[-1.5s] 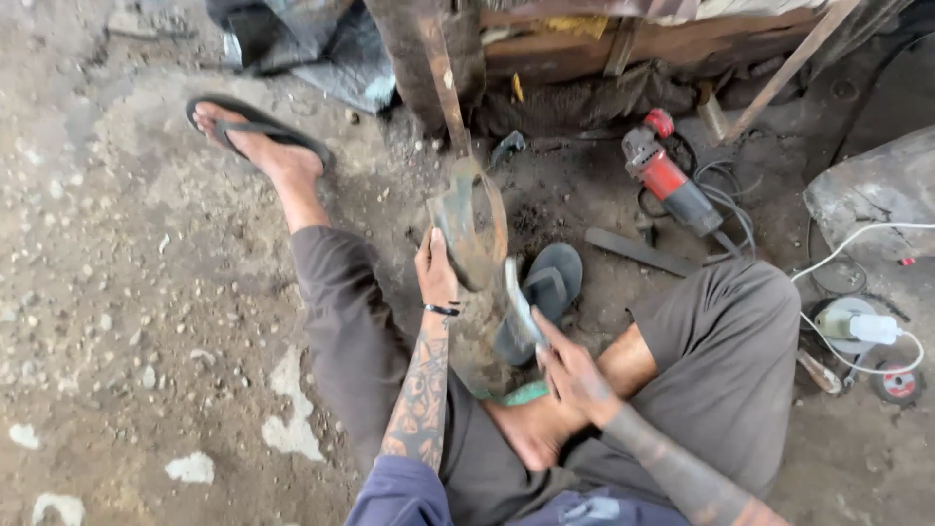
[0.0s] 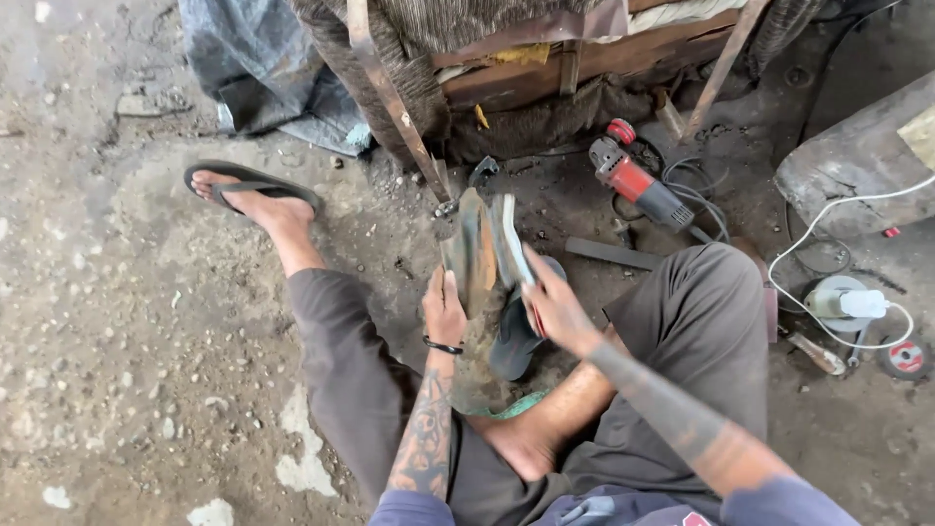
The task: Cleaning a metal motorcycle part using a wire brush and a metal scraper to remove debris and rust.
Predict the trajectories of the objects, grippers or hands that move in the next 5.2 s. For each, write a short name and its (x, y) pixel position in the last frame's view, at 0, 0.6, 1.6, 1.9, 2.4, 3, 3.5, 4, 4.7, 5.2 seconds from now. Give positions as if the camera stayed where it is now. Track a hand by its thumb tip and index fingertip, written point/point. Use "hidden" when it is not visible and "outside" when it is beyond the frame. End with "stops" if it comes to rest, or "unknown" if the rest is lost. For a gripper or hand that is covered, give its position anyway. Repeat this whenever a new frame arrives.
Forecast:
rusty metal motorcycle part: (472, 248) (468, 245) (472, 244) (474, 242) (465, 242) (460, 255) stops
wire brush with red and white handle: (516, 263) (515, 189) (556, 258) (540, 248) (546, 246) (543, 247) (553, 242) (554, 239) (556, 236) (740, 174)
left hand: (447, 272)/(443, 259) (441, 273)/(440, 259) (450, 265)/(447, 257) (457, 270)/(445, 253) (448, 277)/(432, 266) (439, 269)/(428, 259) (429, 267)/(419, 255) (426, 268)/(416, 256) stops
right hand: (528, 288)/(525, 249) (522, 209)/(524, 174) (555, 272)/(564, 248) (538, 263)/(545, 240) (541, 264)/(550, 239) (540, 264)/(551, 239) (548, 263)/(558, 239) (550, 262)/(560, 237) (551, 259)/(562, 234) (720, 199)/(748, 173)

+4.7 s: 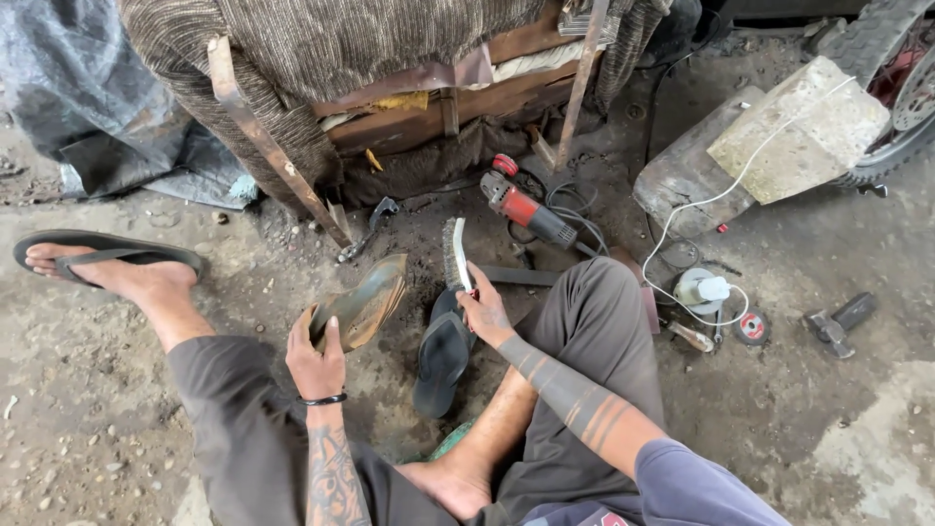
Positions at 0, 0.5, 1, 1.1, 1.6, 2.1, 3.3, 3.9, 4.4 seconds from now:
wire brush with red and white handle: (460, 269) (602, 197) (812, 240) (789, 212) (831, 148) (577, 206) (476, 278) (505, 265) (485, 270)
right hand: (458, 292)/(466, 266) (591, 220)/(608, 196) (823, 223)/(802, 218) (778, 227)/(785, 208) (822, 123)/(826, 119) (570, 240)/(575, 220) (475, 297)/(472, 287) (500, 288)/(500, 273) (496, 290)/(484, 275)

